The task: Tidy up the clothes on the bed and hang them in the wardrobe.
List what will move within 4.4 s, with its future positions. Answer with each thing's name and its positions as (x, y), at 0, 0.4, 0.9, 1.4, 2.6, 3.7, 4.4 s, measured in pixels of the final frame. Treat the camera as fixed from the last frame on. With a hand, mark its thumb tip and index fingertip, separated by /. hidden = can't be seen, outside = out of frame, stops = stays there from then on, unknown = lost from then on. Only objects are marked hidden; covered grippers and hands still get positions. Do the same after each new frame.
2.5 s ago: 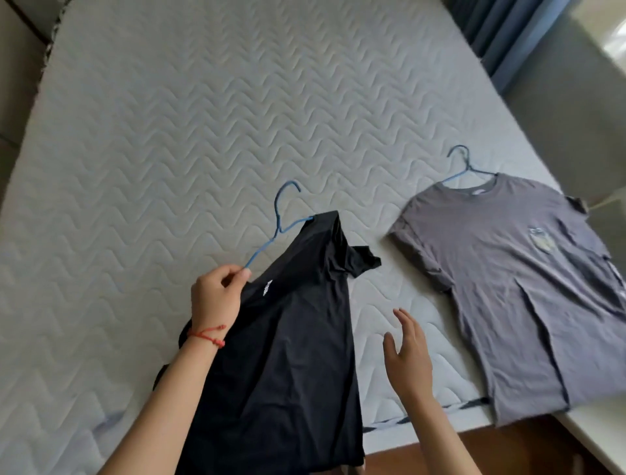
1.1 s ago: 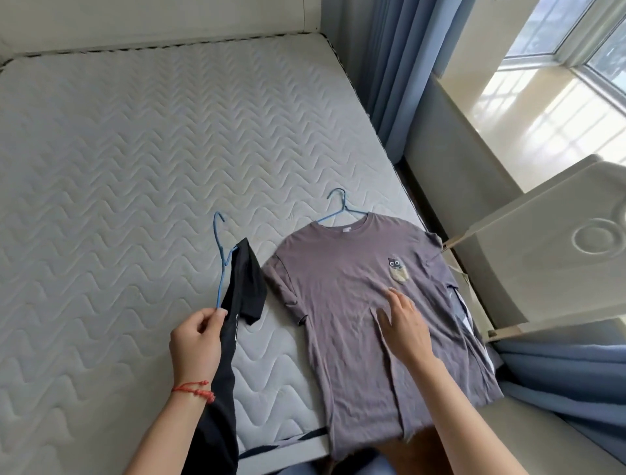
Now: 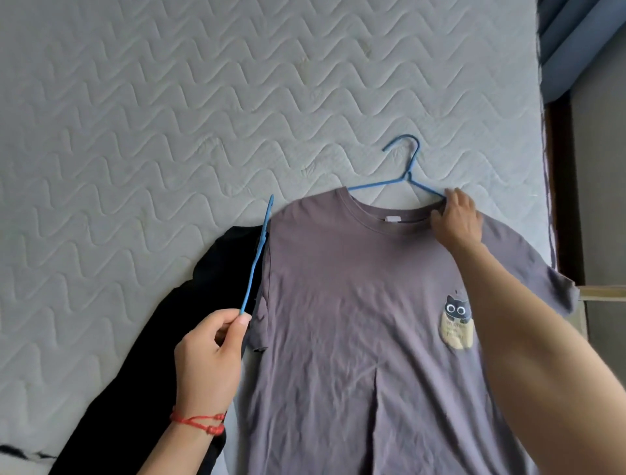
black T-shirt on blue hanger: (156, 362) (122, 407) outside hidden hidden hidden hidden
gray-purple T-shirt on blue hanger: (386, 338) (385, 341) (344, 394) (61, 471) outside outside outside
left hand: (243, 313)/(252, 321) (224, 331)/(231, 337) outside unknown
right hand: (435, 211)/(447, 192) (440, 224)/(447, 228) (299, 305)/(316, 324) unknown

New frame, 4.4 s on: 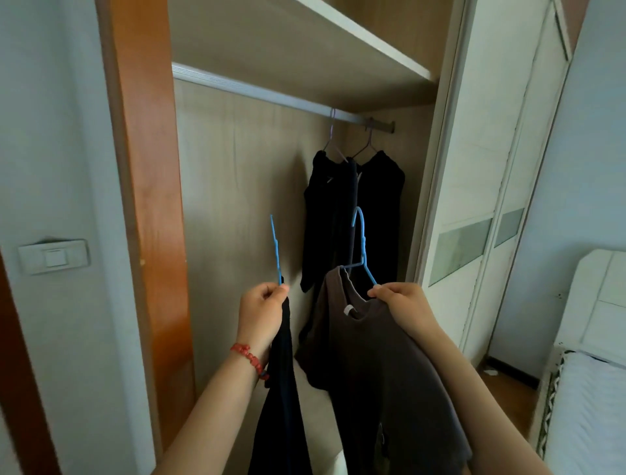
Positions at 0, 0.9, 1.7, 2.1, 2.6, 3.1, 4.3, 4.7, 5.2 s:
black T-shirt on blue hanger: (280, 402) (277, 282) (259, 198) (234, 205) (209, 204) (201, 211) (210, 180) stops
gray-purple T-shirt on blue hanger: (386, 387) (348, 266) (316, 196) (301, 202) (279, 206) (282, 209) (284, 212) stops
navy pants on purple hanger: (330, 220) (330, 220) (330, 220) (330, 220) (330, 220) (330, 220) (334, 200) (350, 199) (379, 186)
left hand: (285, 283)/(290, 298) (278, 201)/(282, 208) (260, 107)/(265, 113) (229, 123)/(237, 128) (206, 121)/(213, 125) (204, 122)/(204, 131) (281, 144)/(277, 149) stops
right hand: (375, 283)/(364, 294) (334, 200)/(329, 209) (307, 127)/(310, 133) (291, 138)/(291, 145) (270, 139)/(267, 147) (276, 138)/(277, 152) (335, 160)/(337, 163) (346, 165)/(349, 168) (382, 157)/(383, 159)

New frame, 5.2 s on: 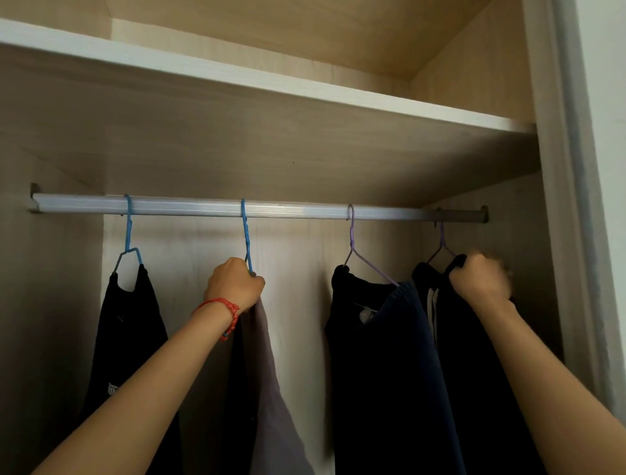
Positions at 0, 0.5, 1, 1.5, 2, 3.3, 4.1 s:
gray-purple T-shirt on blue hanger: (260, 392) (257, 395) (261, 395) (259, 395) (261, 398) outside hidden
black pants with white drawstring on hanger: (474, 367) (478, 372) (464, 375) (480, 376) (472, 380) (472, 380) hidden
white sliding wardrobe door: (599, 196) (599, 196) (599, 196) (599, 196) (599, 196) outside hidden
left hand: (254, 275)/(251, 284) (254, 276)/(251, 287) (255, 275)/(251, 286) (254, 275)/(252, 285) (254, 277)/(252, 285) (251, 323)/(253, 326) unknown
right hand: (457, 269)/(461, 270) (457, 283)/(455, 293) (450, 282)/(451, 292) (462, 286)/(462, 292) (505, 250)/(500, 227) (488, 277)/(556, 248) (110, 324)/(211, 260)

